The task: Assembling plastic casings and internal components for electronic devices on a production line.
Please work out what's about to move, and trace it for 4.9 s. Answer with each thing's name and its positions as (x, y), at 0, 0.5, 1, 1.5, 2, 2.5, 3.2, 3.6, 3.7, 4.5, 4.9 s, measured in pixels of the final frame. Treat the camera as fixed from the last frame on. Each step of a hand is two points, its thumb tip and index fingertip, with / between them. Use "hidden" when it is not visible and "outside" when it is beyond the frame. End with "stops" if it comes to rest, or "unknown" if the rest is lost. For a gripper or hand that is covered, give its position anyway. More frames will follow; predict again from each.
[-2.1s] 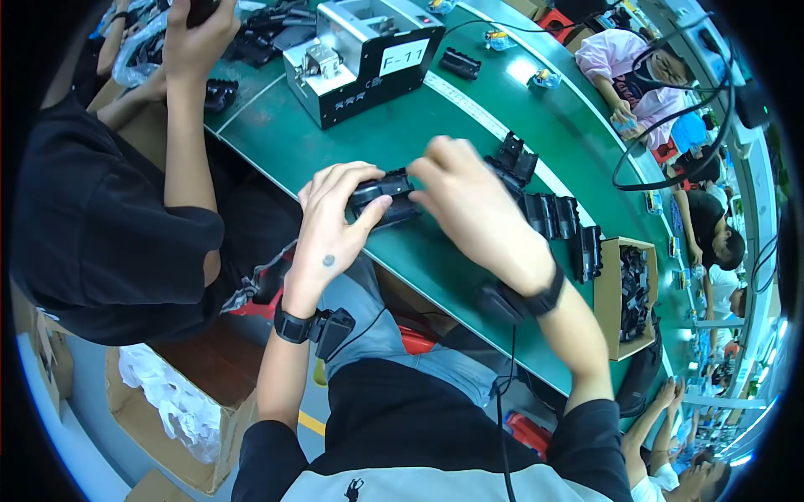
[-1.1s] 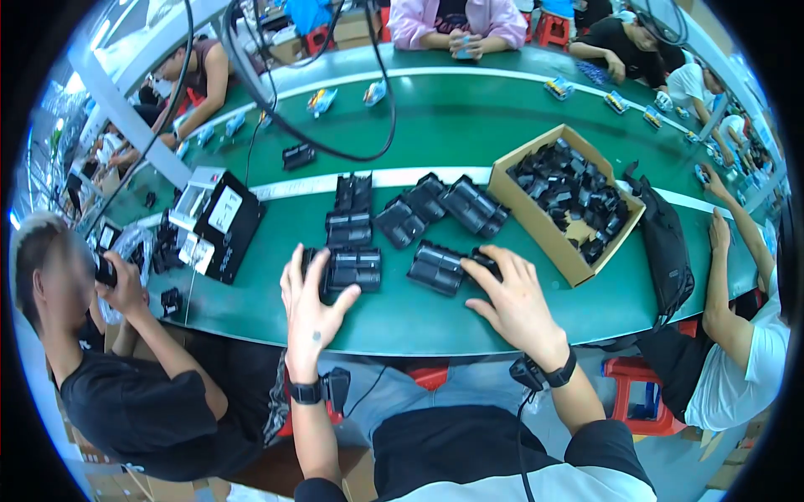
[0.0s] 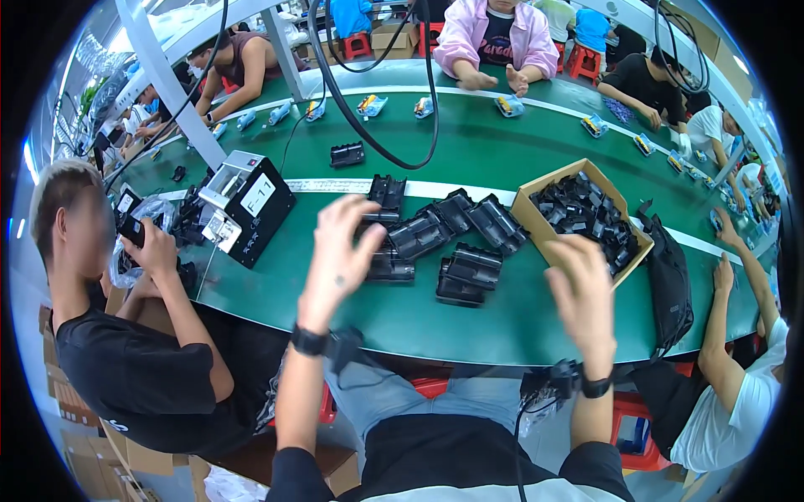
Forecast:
black plastic casing shell: (348, 154) (348, 154) (348, 154) (352, 160) (426, 311) (442, 330) (448, 328) stops
small black plastic insert: hidden hidden hidden hidden hidden (509, 317) (523, 323) (457, 325) (456, 324) (448, 322) hidden
left hand: (377, 233)/(371, 206) (331, 177)/(332, 168) (337, 186)/(344, 171) (338, 170)/(340, 158) (389, 323)/(389, 315) (423, 361)/(422, 349) (433, 355)/(430, 344) (435, 353)/(430, 343) (436, 353)/(430, 343) (438, 353)/(430, 344) (441, 350)/(435, 340)
right hand: (552, 275)/(552, 245) (576, 265)/(577, 247) (572, 263)/(574, 259) (577, 256)/(570, 253) (587, 253)/(579, 243) (511, 328)/(502, 311) (526, 328)/(525, 320) (467, 327)/(464, 321) (466, 326)/(462, 320) (461, 325)/(459, 319) (464, 322)/(465, 315)

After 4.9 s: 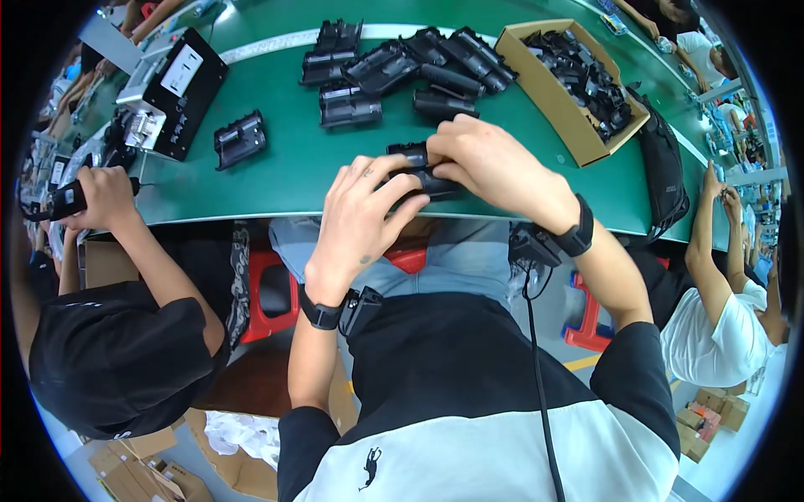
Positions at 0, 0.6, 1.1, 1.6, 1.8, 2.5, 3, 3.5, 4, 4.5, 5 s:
black plastic casing shell: (422, 171) (433, 173) (442, 175) (529, 170) (525, 176) (512, 191) (503, 203) (464, 213) (471, 192) (457, 213) (443, 223)
black plastic casing shell: (240, 139) (240, 139) (240, 139) (240, 139) (219, 155) (222, 146) (321, 178) (346, 151) stops
left hand: (419, 202)/(409, 189) (422, 177)/(413, 170) (430, 183)/(425, 168) (239, 161)/(224, 143) (212, 177)/(200, 167) (223, 172)/(214, 173) (303, 210)/(301, 193) (435, 177)/(441, 138) (404, 116)/(500, 134) (362, 130)/(488, 131) (343, 160)/(466, 123)
right hand: (443, 166)/(444, 157) (442, 178)/(447, 162) (450, 178)/(455, 165) (537, 200)/(551, 194) (536, 202)/(550, 197) (514, 211)/(523, 196) (509, 218)/(516, 200) (484, 225)/(490, 200) (478, 225)/(489, 201) (457, 253)/(471, 232) (442, 265)/(458, 245)

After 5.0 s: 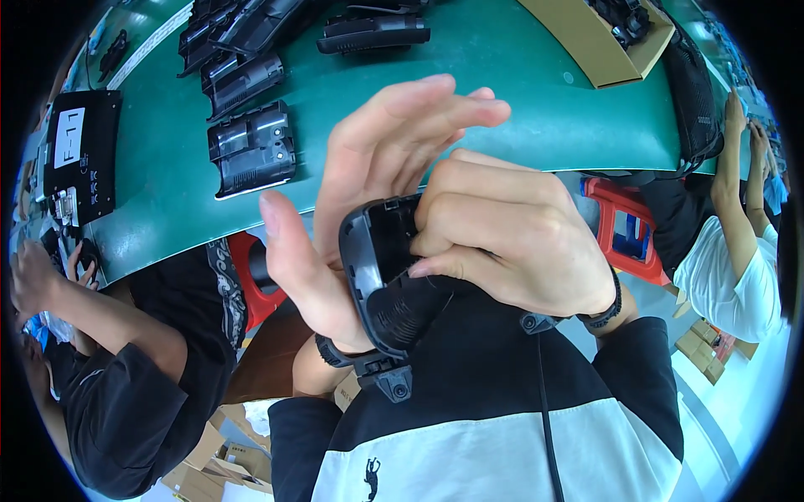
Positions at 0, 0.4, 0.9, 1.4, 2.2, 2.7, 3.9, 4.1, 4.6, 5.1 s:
black plastic casing shell: (392, 271) (390, 272) (464, 232) (504, 176) (513, 45) stops
black plastic casing shell: (253, 149) (253, 149) (253, 149) (253, 149) (274, 159) (316, 143) (327, 134) (328, 135) (341, 138) (369, 142)
small black plastic insert: hidden hidden hidden hidden hidden (498, 52) (352, 121) (348, 123) (366, 110) hidden
left hand: (205, 229)/(409, 61) (212, 229)/(404, 57) (244, 129)/(511, 41) (262, 114)/(473, 15) (303, 197)/(279, 173) (334, 189)/(317, 161) (357, 176)/(330, 133) (353, 174)/(335, 134) (355, 202)/(312, 129) (381, 204)/(321, 140)
right hand: (416, 279)/(434, 251) (417, 275)/(432, 246) (472, 251)/(488, 215) (507, 190)/(520, 164) (594, 30)/(594, 21) (535, 60)/(514, 36) (370, 122)/(370, 110) (366, 119)/(365, 109) (390, 111)/(383, 102) (418, 118)/(408, 105)

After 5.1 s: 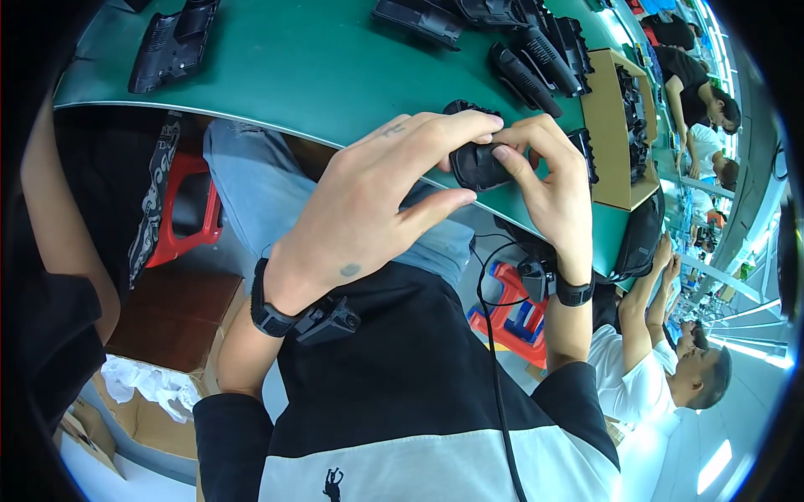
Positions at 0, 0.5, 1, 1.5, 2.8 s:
black plastic casing shell: (479, 148) (475, 138) (477, 139) (468, 143) (522, 181)
left hand: (463, 200)/(489, 124) (450, 154)/(463, 119) (455, 142)/(449, 127) (453, 146)/(463, 106) (533, 215)/(518, 153)
right hand: (497, 155)/(498, 141) (487, 149)/(493, 133) (483, 149)/(501, 140) (493, 145)/(507, 139) (495, 269)/(539, 124)

